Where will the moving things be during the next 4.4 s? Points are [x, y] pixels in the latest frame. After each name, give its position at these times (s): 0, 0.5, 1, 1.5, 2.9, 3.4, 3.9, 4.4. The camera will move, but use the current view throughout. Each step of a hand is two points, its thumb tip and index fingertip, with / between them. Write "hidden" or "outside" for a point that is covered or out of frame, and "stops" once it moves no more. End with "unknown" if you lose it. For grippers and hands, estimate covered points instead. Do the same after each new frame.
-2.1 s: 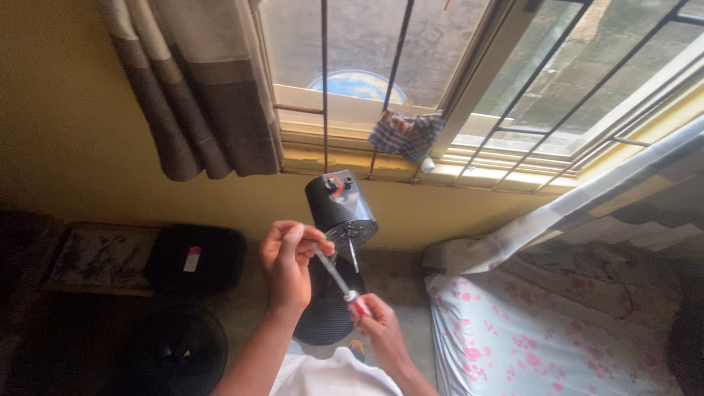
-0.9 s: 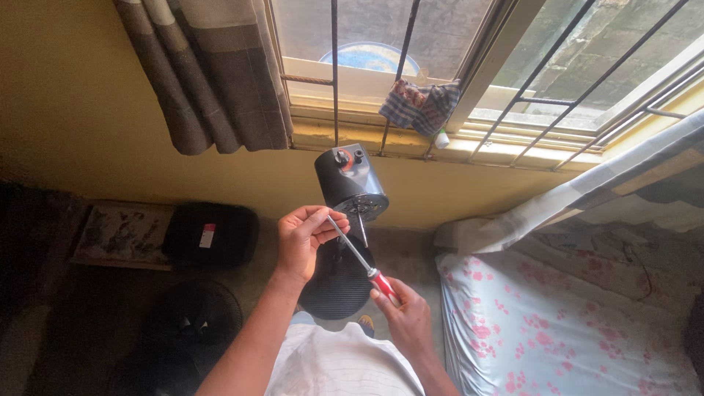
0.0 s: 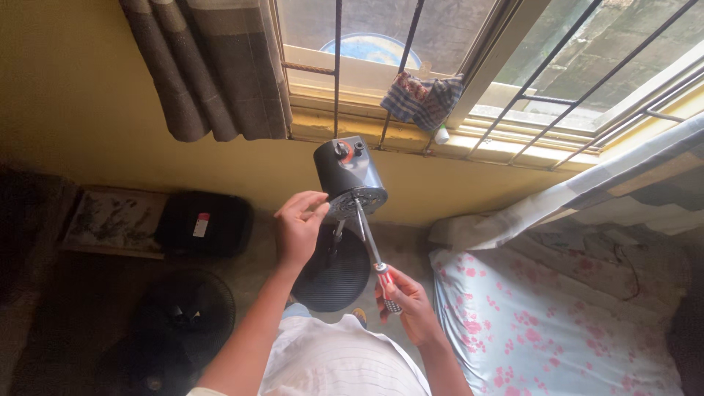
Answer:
screwdriver with red and white handle: [380, 266] [390, 270] [386, 264] [384, 262] [373, 252] stops
left hand: [326, 205]/[324, 194] [333, 202]/[330, 196] [334, 202]/[331, 196] [334, 202]/[331, 195] [368, 235]/[377, 239] [366, 237]/[376, 242] [371, 228]/[372, 234] [365, 232]/[376, 234]
right hand: [388, 287]/[377, 268] [395, 288]/[389, 273] [390, 281]/[385, 267] [390, 278]/[383, 264] [376, 270]/[375, 276] [382, 265]/[369, 274] stops

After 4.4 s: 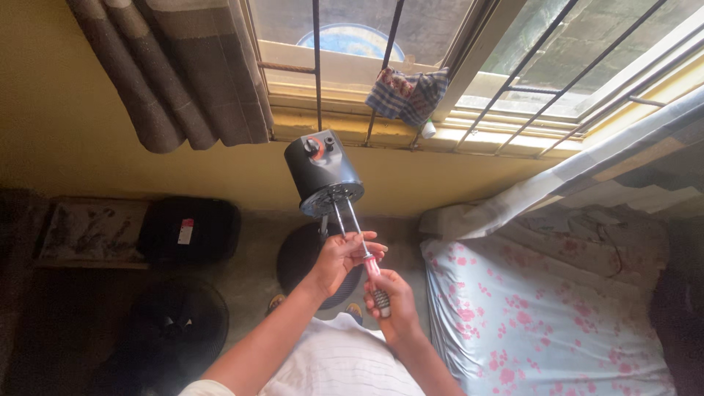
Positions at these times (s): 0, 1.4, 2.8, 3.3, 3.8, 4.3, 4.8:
screwdriver with red and white handle: [368, 256] [363, 253] [364, 255] [360, 253] stops
left hand: [357, 239]/[368, 241] [359, 231]/[366, 231] [350, 238]/[366, 240] [353, 236]/[362, 239] [352, 230]/[357, 234] [350, 228]/[357, 232] [345, 231]/[358, 232]
right hand: [377, 270]/[372, 273] [361, 274]/[368, 266] [373, 270]/[368, 272] [374, 269]/[359, 273] [355, 276]/[358, 270] [363, 271]/[363, 269] [362, 264]/[362, 265]

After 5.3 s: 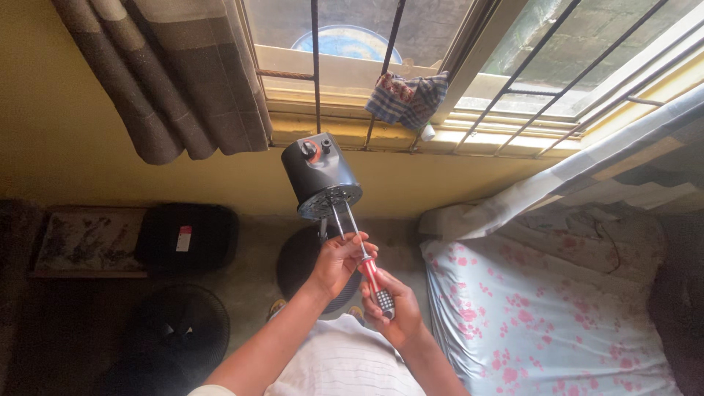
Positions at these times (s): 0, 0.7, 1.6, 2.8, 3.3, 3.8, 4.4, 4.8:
screwdriver with red and white handle: [365, 257] [375, 255] [374, 262] [385, 278] [383, 272] [378, 267] stops
left hand: [355, 238]/[364, 238] [352, 229]/[347, 207] [351, 230]/[346, 209] [343, 231]/[359, 220] [343, 229]/[359, 218] [368, 255]/[384, 252] [361, 252]/[360, 217] [348, 237]/[356, 211]
right hand: [377, 274]/[363, 270] [372, 277]/[380, 253] [391, 277]/[369, 281] [385, 302]/[387, 276] [385, 293]/[383, 270] [394, 279]/[379, 285] [384, 290]/[383, 281] [383, 294]/[383, 285]

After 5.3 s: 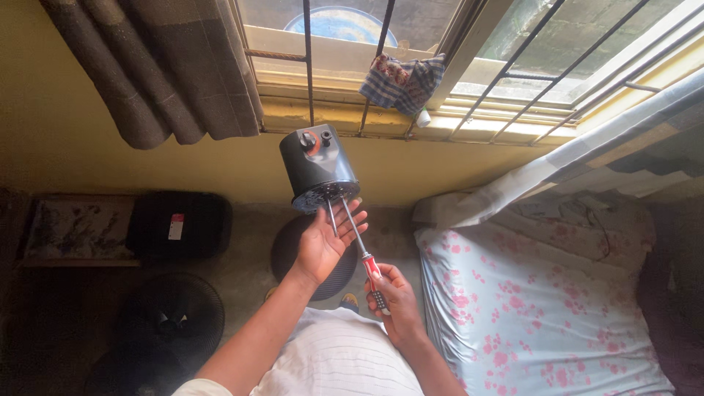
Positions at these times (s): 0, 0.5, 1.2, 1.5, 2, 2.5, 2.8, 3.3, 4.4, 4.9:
left hand: [321, 209]/[345, 201] [361, 236]/[376, 245] [365, 243]/[376, 243] [367, 242]/[372, 243] [358, 244]/[367, 236] [362, 240]/[364, 238] [357, 235]/[360, 236] [362, 236]/[359, 241] [358, 239]/[362, 234] [361, 232]/[362, 236]
right hand: [378, 273]/[373, 269] [379, 276]/[375, 263] [394, 270]/[383, 263] [383, 276]/[384, 265] [383, 282]/[376, 266] [376, 279]/[377, 266] [369, 278]/[372, 262] [377, 282]/[367, 268] stops

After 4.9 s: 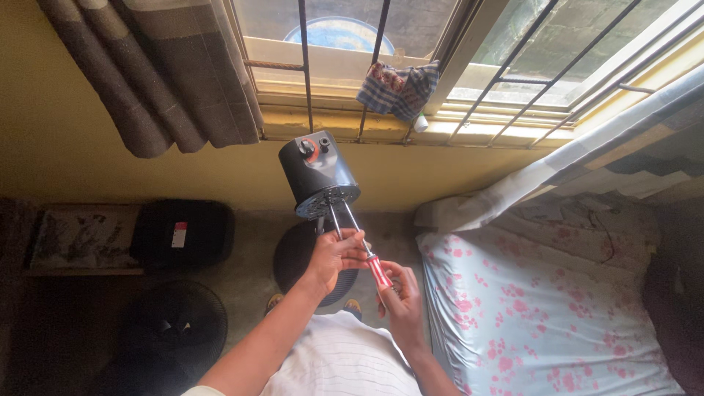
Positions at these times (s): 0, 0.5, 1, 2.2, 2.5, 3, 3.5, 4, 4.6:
screwdriver with red and white handle: [372, 256] [370, 252] [371, 250] [369, 252] [370, 250] [371, 249] [370, 253] [378, 260] [374, 210]
left hand: [359, 235]/[360, 240] [364, 237]/[367, 240] [359, 239]/[369, 242] [355, 233]/[364, 235] [357, 234]/[361, 236] [368, 235]/[371, 242] [364, 235]/[372, 235] [326, 208]/[345, 200] [327, 208]/[343, 204]
right hand: [378, 285]/[378, 267] [380, 280]/[386, 266] [394, 277]/[387, 264] [377, 280]/[376, 264] [398, 276]/[382, 263] [375, 276]/[388, 256] [377, 285]/[384, 266] [382, 293]/[386, 268] [358, 213]/[357, 213]

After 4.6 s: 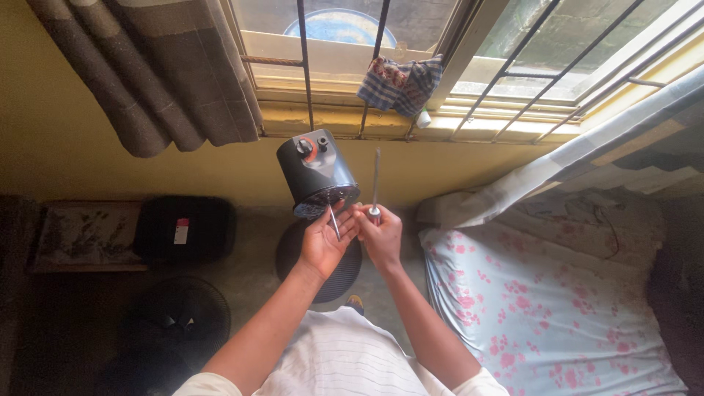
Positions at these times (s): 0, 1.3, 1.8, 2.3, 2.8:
screwdriver with red and white handle: [374, 210] [362, 195] [351, 206] [352, 212] [358, 206]
left hand: [326, 208]/[342, 204] [345, 226]/[345, 215] [345, 228]/[345, 215] [333, 217]/[343, 210] [323, 208]/[346, 204]
right hand: [357, 212]/[356, 213] [350, 194]/[348, 205] [346, 207]/[354, 206] [351, 212]/[357, 206] [351, 203]/[357, 199]

